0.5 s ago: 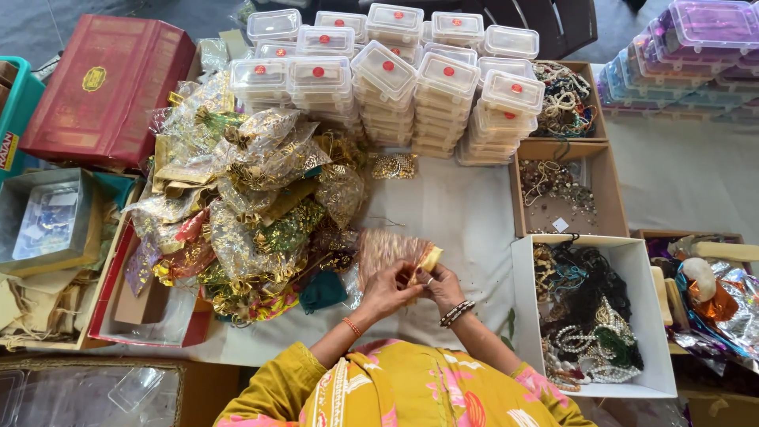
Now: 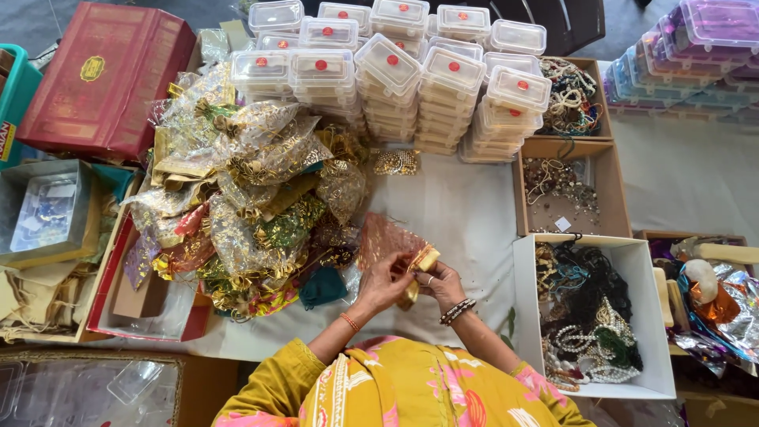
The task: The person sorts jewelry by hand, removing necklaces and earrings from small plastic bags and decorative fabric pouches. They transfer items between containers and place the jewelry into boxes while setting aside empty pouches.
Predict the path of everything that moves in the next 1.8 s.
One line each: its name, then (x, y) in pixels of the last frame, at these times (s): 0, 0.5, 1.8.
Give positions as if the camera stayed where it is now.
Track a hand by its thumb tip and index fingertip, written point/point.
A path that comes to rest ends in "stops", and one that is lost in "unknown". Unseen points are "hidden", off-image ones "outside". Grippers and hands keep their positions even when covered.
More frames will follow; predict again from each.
pink mesh pouch with gold trim: (394, 248) (403, 255) (382, 259)
left hand: (410, 272)/(410, 258) (400, 269)/(404, 246) (380, 280)/(385, 273)
right hand: (419, 273)/(416, 264) (418, 269)/(415, 264) (386, 174)/(378, 148)

